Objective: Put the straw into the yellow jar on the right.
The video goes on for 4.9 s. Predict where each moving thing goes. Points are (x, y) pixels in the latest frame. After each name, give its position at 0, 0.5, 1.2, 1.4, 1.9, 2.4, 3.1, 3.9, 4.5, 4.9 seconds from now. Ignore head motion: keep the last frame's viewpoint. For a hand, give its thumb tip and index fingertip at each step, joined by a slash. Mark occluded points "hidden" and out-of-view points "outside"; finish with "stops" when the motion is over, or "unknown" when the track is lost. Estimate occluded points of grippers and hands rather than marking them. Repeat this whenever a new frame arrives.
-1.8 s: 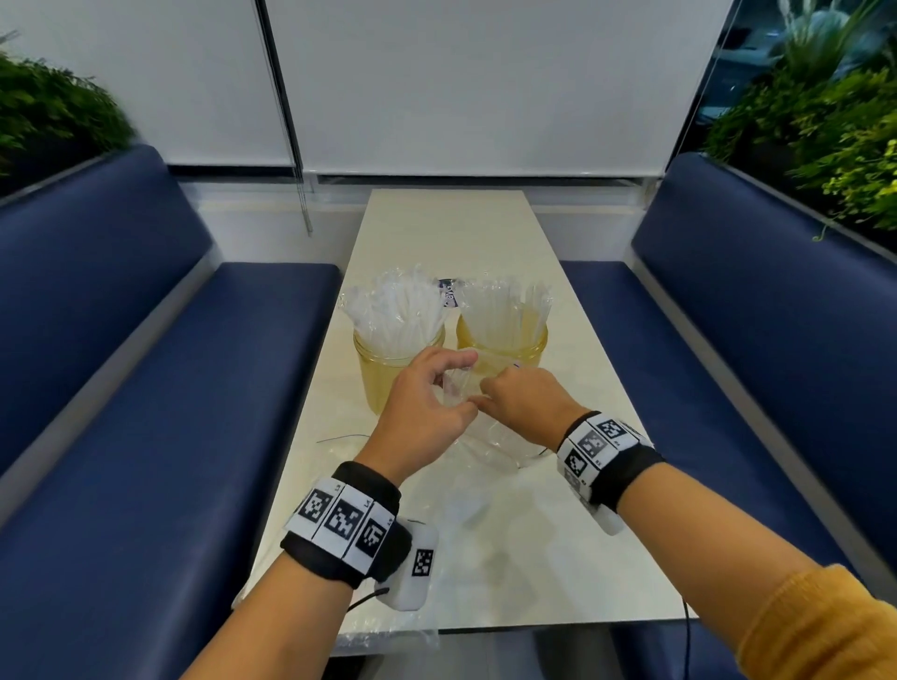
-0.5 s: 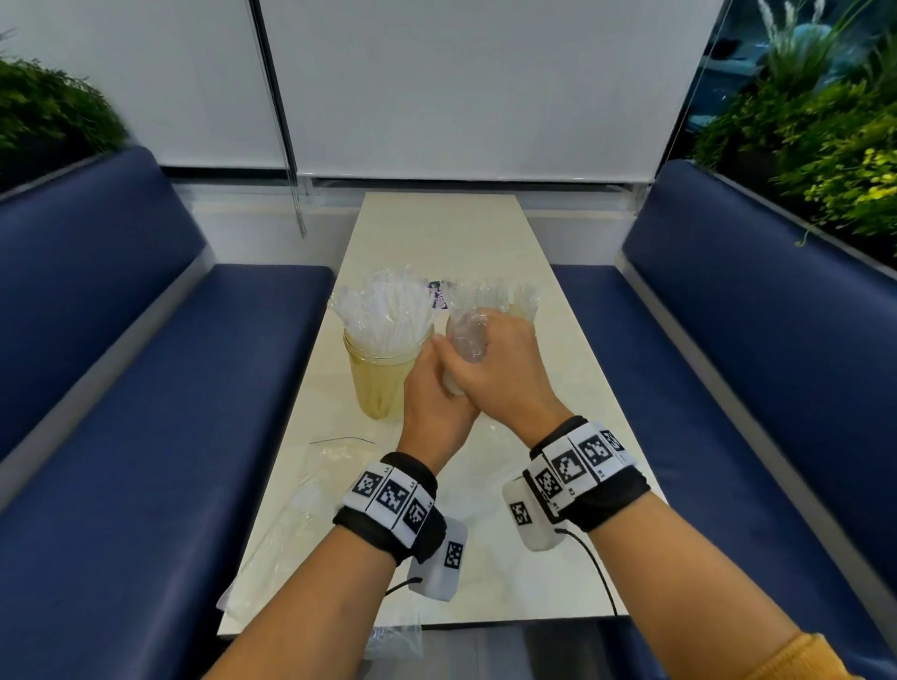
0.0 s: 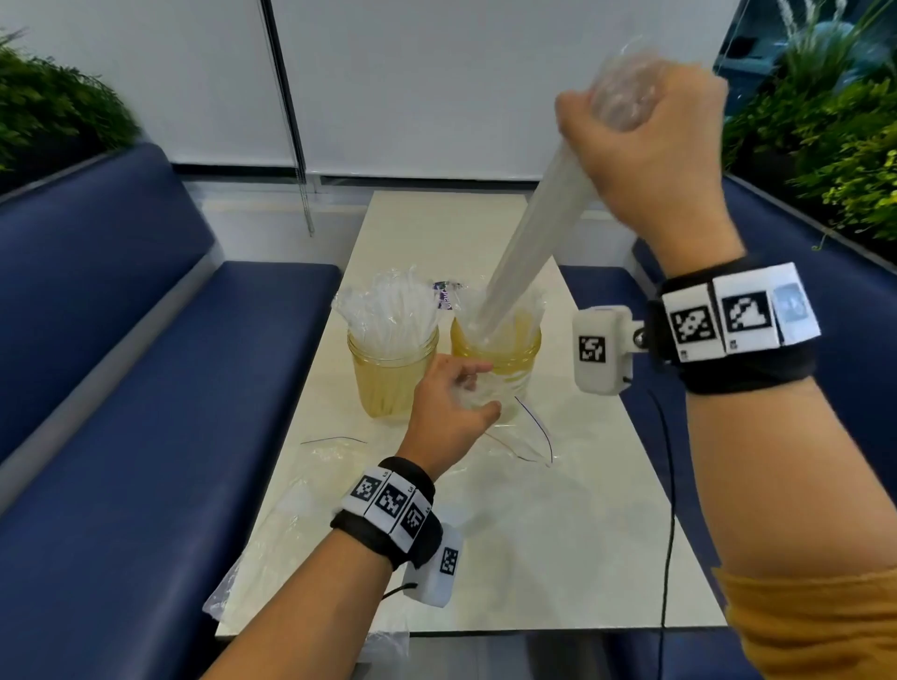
clear zip plastic bag: (493, 442) (490, 431) (492, 436) (497, 437) (488, 452) (493, 461) (506, 449) (503, 439) (489, 429) (489, 430)
bundle of clear wrapped straws: (556, 203) (509, 285) hidden hidden hidden hidden hidden hidden hidden hidden
bundle of clear wrapped straws: hidden hidden hidden hidden hidden hidden (492, 347) (564, 174) (513, 311) hidden
left hand: (500, 402)/(492, 365) (478, 383)/(490, 348) (480, 389)/(490, 352) (487, 389)/(492, 350) (491, 404)/(497, 360) (490, 415)/(494, 367) (518, 364)/(499, 345) (504, 396)/(491, 347) (473, 381)/(478, 336) (475, 384)/(479, 334)
right hand: (570, 86)/(577, 126) (497, 253)/(511, 269) (483, 311)/(491, 297) (498, 272)/(518, 305) (494, 418)/(487, 407) (486, 428)/(481, 419) (462, 335)/(494, 330) (547, 109)/(552, 139) (486, 307)/(523, 320) (486, 270)/(502, 281)

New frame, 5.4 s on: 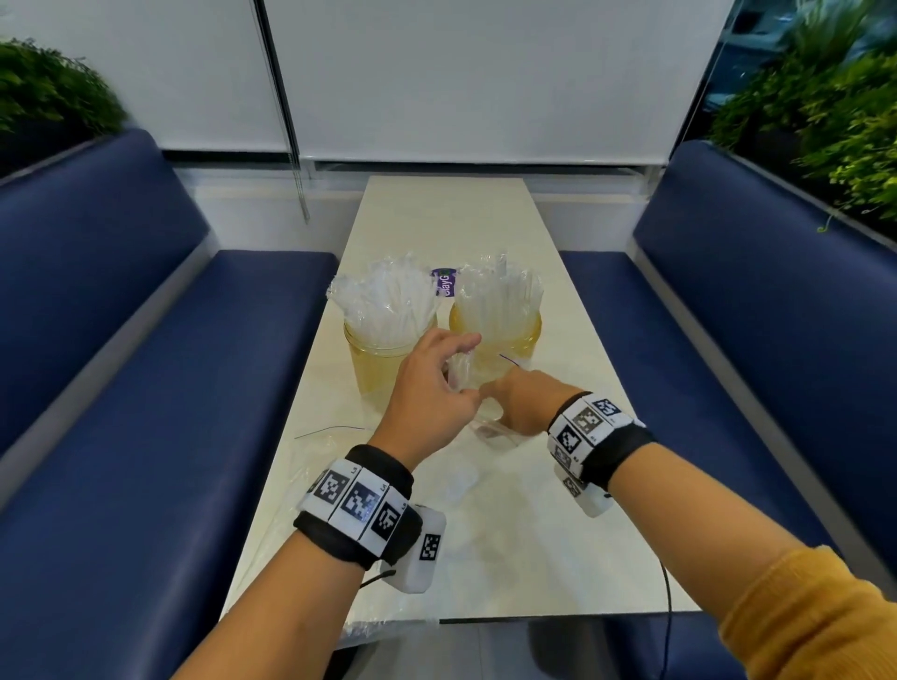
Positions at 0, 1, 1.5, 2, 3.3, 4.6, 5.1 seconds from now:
clear zip plastic bag: (485, 435) (496, 433) (503, 436) (495, 432) (480, 417) (481, 441) (484, 435)
bundle of clear wrapped straws: hidden hidden (481, 351) (484, 316) (508, 272) hidden hidden
left hand: (477, 387)/(483, 332) (516, 389)/(498, 348) (504, 351)/(490, 322) (499, 363)/(475, 344) (483, 364)/(469, 328) (463, 402)/(486, 339) (509, 424)/(477, 346)
right hand: (479, 430)/(477, 395) (499, 375)/(508, 357) (432, 301)/(463, 313) (464, 276)/(476, 315) (488, 249)/(527, 187) (486, 450)/(465, 415) (511, 370)/(498, 357)

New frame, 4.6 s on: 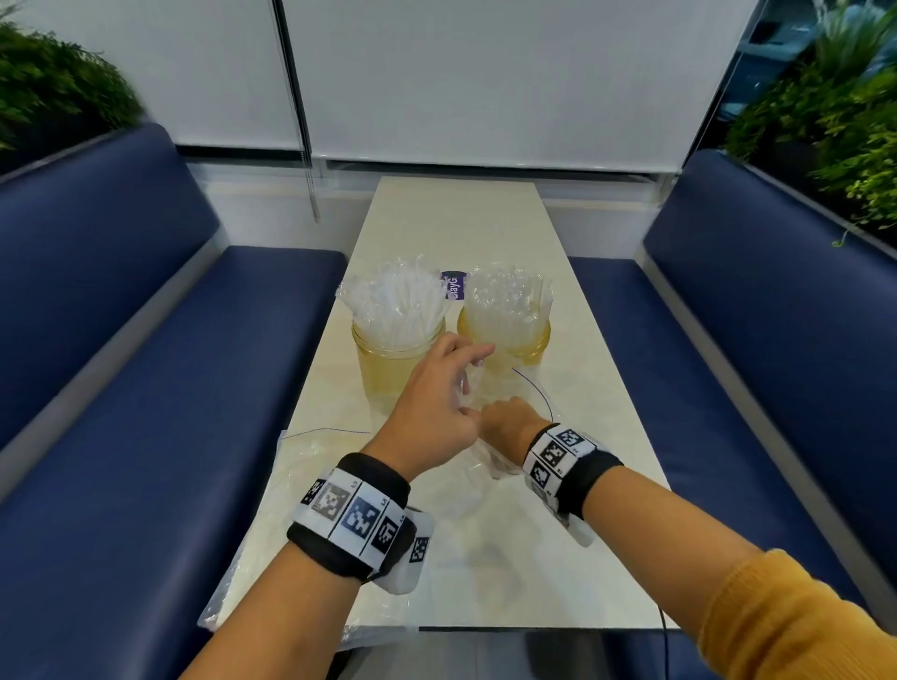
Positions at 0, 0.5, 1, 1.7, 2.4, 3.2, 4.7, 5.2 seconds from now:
clear zip plastic bag: (488, 449) (492, 442) (497, 433) (490, 434) (502, 430) (499, 433) (519, 475) (519, 475)
thick bundle of clear wrapped straws: hidden hidden (498, 333) (544, 190) (540, 208) (530, 214) (576, 189) (619, 162)
left hand: (470, 408)/(495, 345) (516, 433)/(486, 352) (513, 358)/(494, 335) (515, 370)/(492, 336) (498, 377)/(489, 337) (490, 380)/(484, 343) (506, 293)/(508, 291) (517, 299)/(512, 318)
right hand: (491, 457)/(470, 421) (520, 377)/(506, 364) (435, 300)/(447, 271) (499, 172)/(508, 160) (516, 181)/(524, 177) (506, 194)/(515, 171) (553, 164)/(564, 144) (597, 136)/(613, 118)

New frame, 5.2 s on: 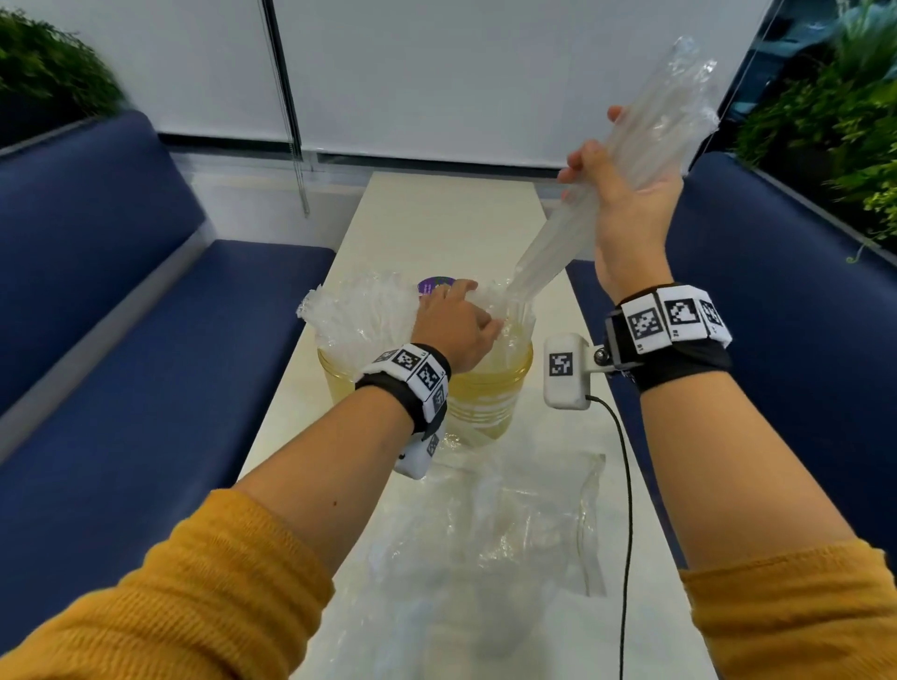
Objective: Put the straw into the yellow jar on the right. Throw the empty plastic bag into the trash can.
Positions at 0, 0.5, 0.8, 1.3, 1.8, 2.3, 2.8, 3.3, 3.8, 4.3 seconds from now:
clear zip plastic bag: (493, 526) (493, 526) (493, 526) (493, 526) (493, 526) (478, 516) (389, 483) (339, 546) (328, 560) (370, 536)
flat empty clear plastic bag: (367, 610) (367, 610) (367, 610) (367, 610) (367, 610) (367, 610) (276, 589) (280, 599) (286, 598) (315, 576)
thick bundle of clear wrapped straws: (614, 175) (522, 270) (506, 287) hidden hidden hidden hidden hidden hidden hidden
left hand: (499, 321)/(493, 340) (490, 358)/(486, 320) (486, 210)/(482, 176) (530, 276)/(527, 277) (521, 304)/(526, 285) (412, 460)/(391, 445) (231, 458)/(243, 485) (214, 590)/(206, 619) (231, 578)/(158, 558) (254, 538)/(253, 500)
right hand: (588, 146)/(608, 124) (496, 258)/(505, 242) (476, 270)/(485, 271) (473, 331)/(492, 288) (510, 337)/(551, 267) (551, 459)/(579, 515) (515, 408)/(512, 389) (420, 476)/(418, 419) (402, 513)/(426, 514) (453, 531)/(454, 494)

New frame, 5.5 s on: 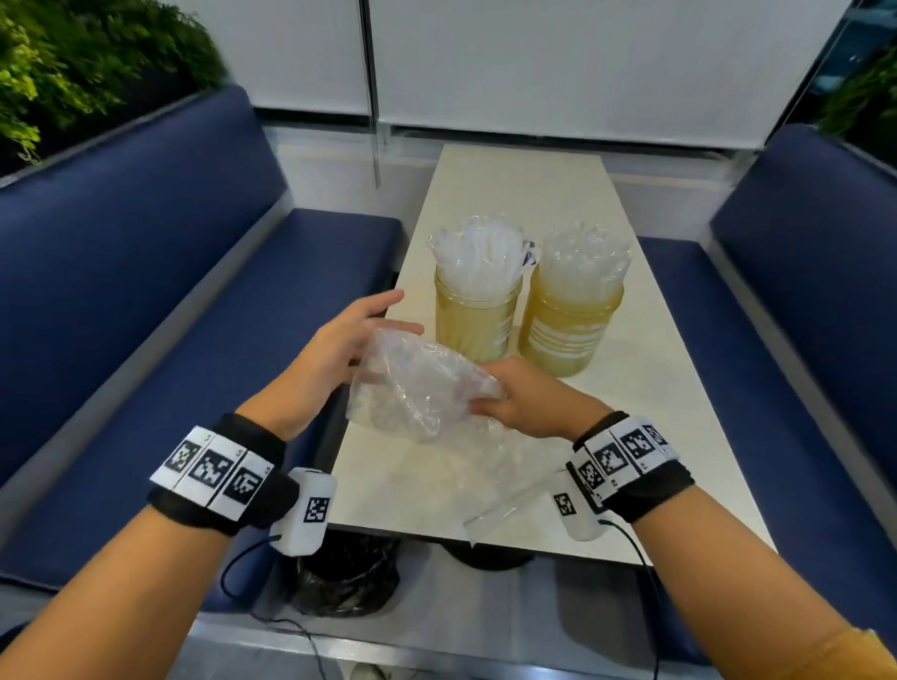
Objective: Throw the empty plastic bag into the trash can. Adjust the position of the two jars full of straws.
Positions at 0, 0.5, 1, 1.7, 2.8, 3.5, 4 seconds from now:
yellow jar of white straws: (476, 304) (476, 304) (476, 304) (476, 304) (476, 304) (486, 303) (489, 264)
yellow jar of clear straws: (570, 315) (570, 315) (570, 315) (570, 315) (570, 315) (565, 315) (561, 280)
left hand: (386, 319)/(400, 289) (363, 355)/(383, 341) unknown
right hand: (464, 408)/(455, 399) (494, 449)/(494, 424) unknown

